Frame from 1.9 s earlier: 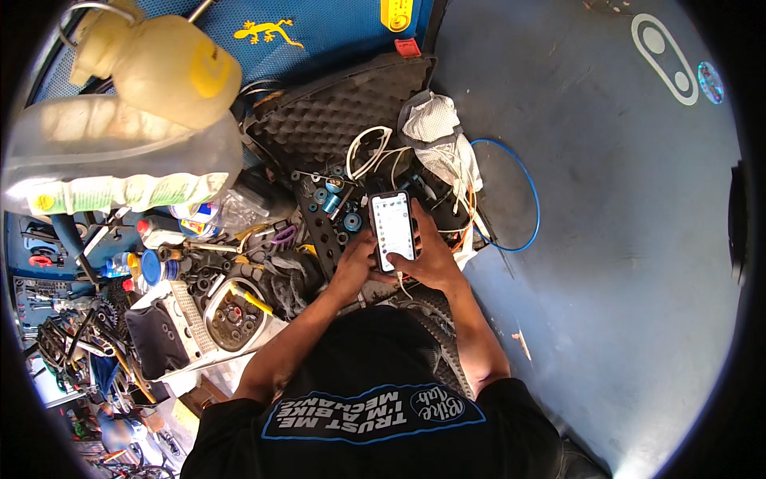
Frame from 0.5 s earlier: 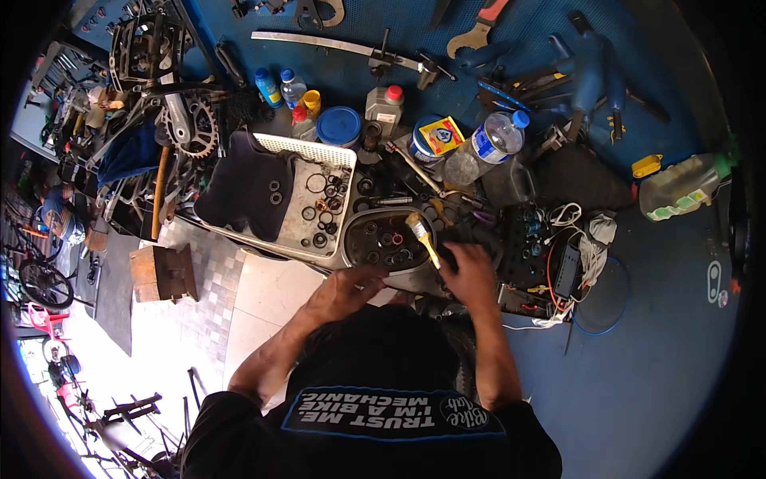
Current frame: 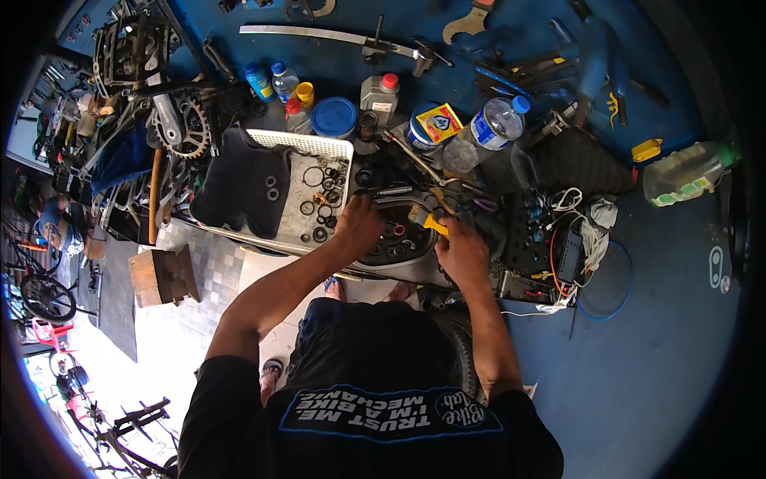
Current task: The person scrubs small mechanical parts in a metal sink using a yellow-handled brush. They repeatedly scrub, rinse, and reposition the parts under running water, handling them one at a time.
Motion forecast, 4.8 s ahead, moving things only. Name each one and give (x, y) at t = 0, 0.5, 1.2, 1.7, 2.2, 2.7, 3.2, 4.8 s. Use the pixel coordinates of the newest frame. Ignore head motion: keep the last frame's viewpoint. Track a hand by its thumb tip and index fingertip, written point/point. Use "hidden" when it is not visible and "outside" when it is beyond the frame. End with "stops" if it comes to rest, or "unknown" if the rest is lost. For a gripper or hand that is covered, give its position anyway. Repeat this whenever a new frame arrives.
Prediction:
left hand: (368, 229)/(369, 224) (389, 215)/(382, 208) (404, 225)/(405, 212) (400, 225)/(400, 211) (400, 226)/(402, 214) (403, 227)/(405, 215) (406, 224)/(409, 212) (390, 216)/(390, 202)
right hand: (441, 240)/(445, 222) (424, 228)/(434, 216) (440, 232)/(447, 219) (438, 231)/(444, 218) (434, 231)/(440, 217) (439, 231)/(445, 220) (440, 231)/(446, 218) (419, 218)/(422, 213)

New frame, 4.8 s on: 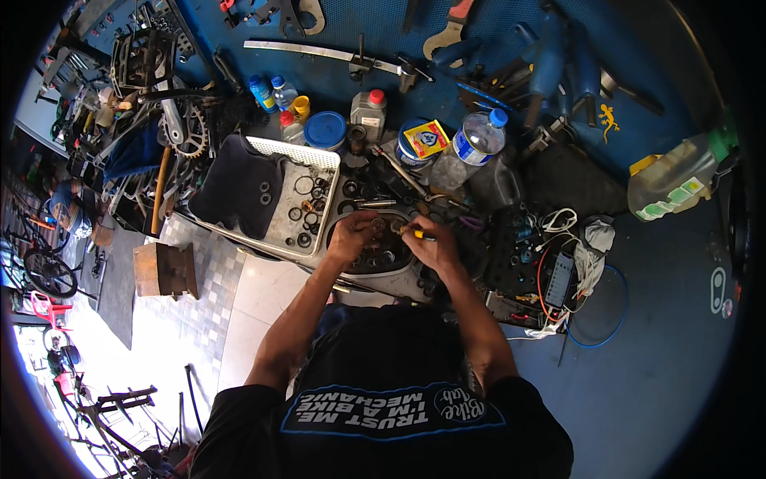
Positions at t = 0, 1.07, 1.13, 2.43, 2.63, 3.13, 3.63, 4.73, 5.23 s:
yellow-handled brush: (415, 232) (402, 245) (404, 243) (406, 242) (405, 247) (400, 250) (406, 245) (408, 248) (401, 257)
small metal bearing ring: (376, 224) (376, 234) (377, 233) (372, 232) (373, 238) (371, 239) (367, 239) (372, 238) (375, 242)
left hand: (375, 228)/(377, 215) (372, 235)/(373, 224) (372, 236)/(373, 224) (370, 228)/(373, 219) (369, 232)/(372, 224) (368, 235)/(370, 227) (368, 235)/(371, 229) (373, 236)/(375, 230) (371, 238)/(378, 232)
right hand: (401, 231)/(406, 227) (393, 243)/(398, 238) (391, 243)/(398, 239) (394, 235)/(399, 236) (392, 240)/(398, 237) (387, 246)/(395, 243) (392, 245)/(399, 240) (392, 249)/(400, 243) (390, 253)/(395, 244)

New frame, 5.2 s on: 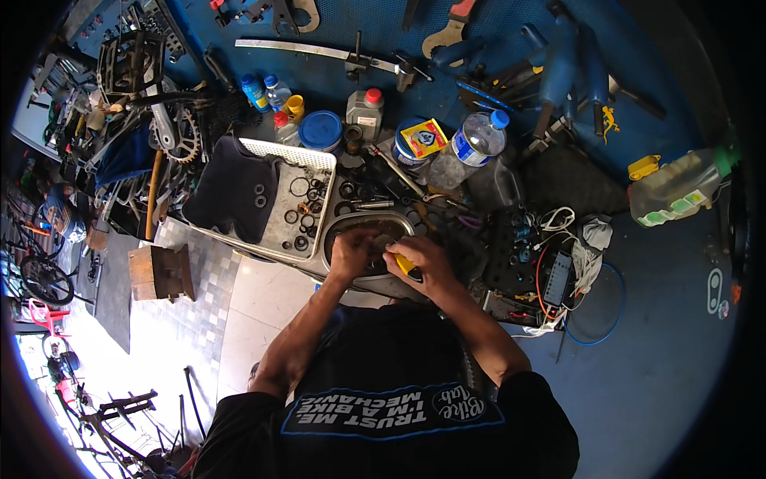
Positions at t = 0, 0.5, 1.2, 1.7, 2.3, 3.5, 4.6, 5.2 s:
yellow-handled brush: (400, 259) (408, 252) (409, 243) (414, 240) (408, 246) (404, 255) (407, 239) (408, 245)
right hand: (389, 255)/(393, 246) (392, 247)/(397, 242) (398, 245)/(402, 236) (393, 236)/(397, 235) (393, 241)/(402, 241) (392, 257)/(396, 247) (391, 234)/(394, 231) (391, 238)/(401, 239)

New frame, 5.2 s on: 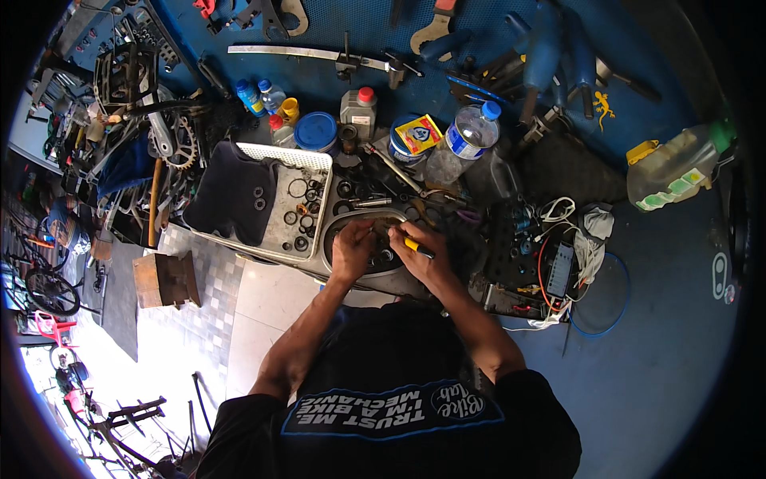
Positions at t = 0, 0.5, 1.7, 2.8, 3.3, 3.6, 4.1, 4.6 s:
right hand: (390, 235)/(400, 236) (399, 234)/(405, 233) (385, 248)/(389, 239) (387, 235)/(390, 231) (392, 238)/(398, 230) (386, 242)/(392, 233) (393, 241)/(398, 234) (388, 251)/(388, 239)

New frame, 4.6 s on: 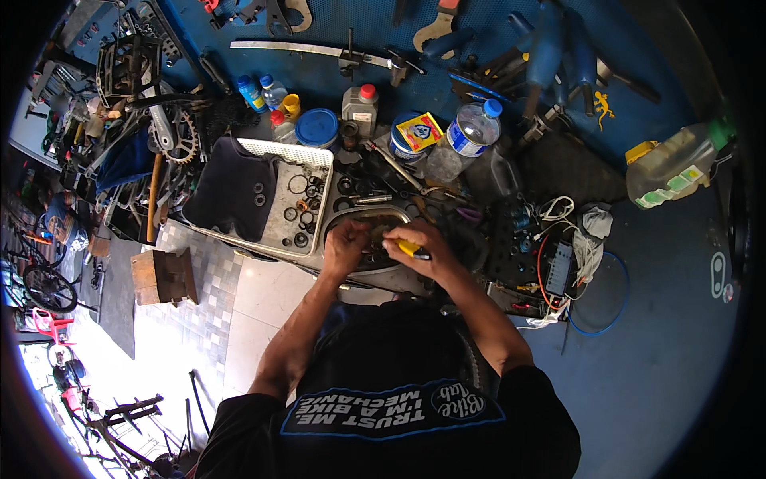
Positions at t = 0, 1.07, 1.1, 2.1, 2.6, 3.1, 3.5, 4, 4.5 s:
yellow-handled brush: (405, 245) (405, 261) (407, 258) (406, 238) (413, 231) (411, 230) (396, 240) (396, 239) (405, 232)
small metal bearing ring: (369, 236) (375, 245) (375, 245) (369, 230) (371, 220) (367, 224) (368, 234) (367, 236) (363, 230)
right hand: (388, 247)/(389, 235) (392, 257)/(394, 246) (392, 258)/(394, 246) (389, 228)/(400, 232) (395, 228)/(402, 231) (388, 226)/(392, 225) (380, 229)/(387, 226) stops

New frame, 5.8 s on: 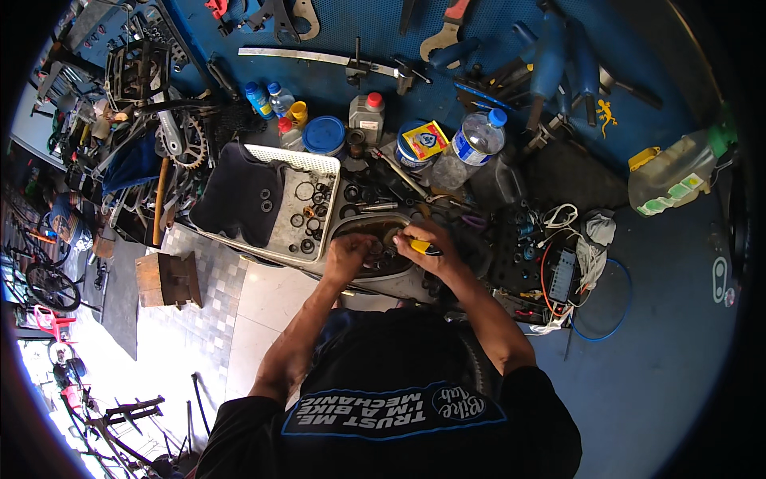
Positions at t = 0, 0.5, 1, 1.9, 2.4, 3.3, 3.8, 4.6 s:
yellow-handled brush: (416, 244) (417, 240) (406, 243) (440, 246) (402, 260) (432, 250) (431, 251) (425, 249)
left hand: (369, 242)/(373, 239) (371, 245)/(373, 231) (365, 241)/(363, 234) (383, 239)/(386, 228) (377, 236)/(381, 223) (386, 245)/(387, 235) stops
right hand: (394, 244)/(401, 238) (394, 237)/(397, 233) (387, 240)/(389, 234) (423, 237)/(426, 237) (393, 261)/(394, 250) (419, 253)/(422, 239) (417, 254)/(420, 241) (411, 253)/(416, 240)

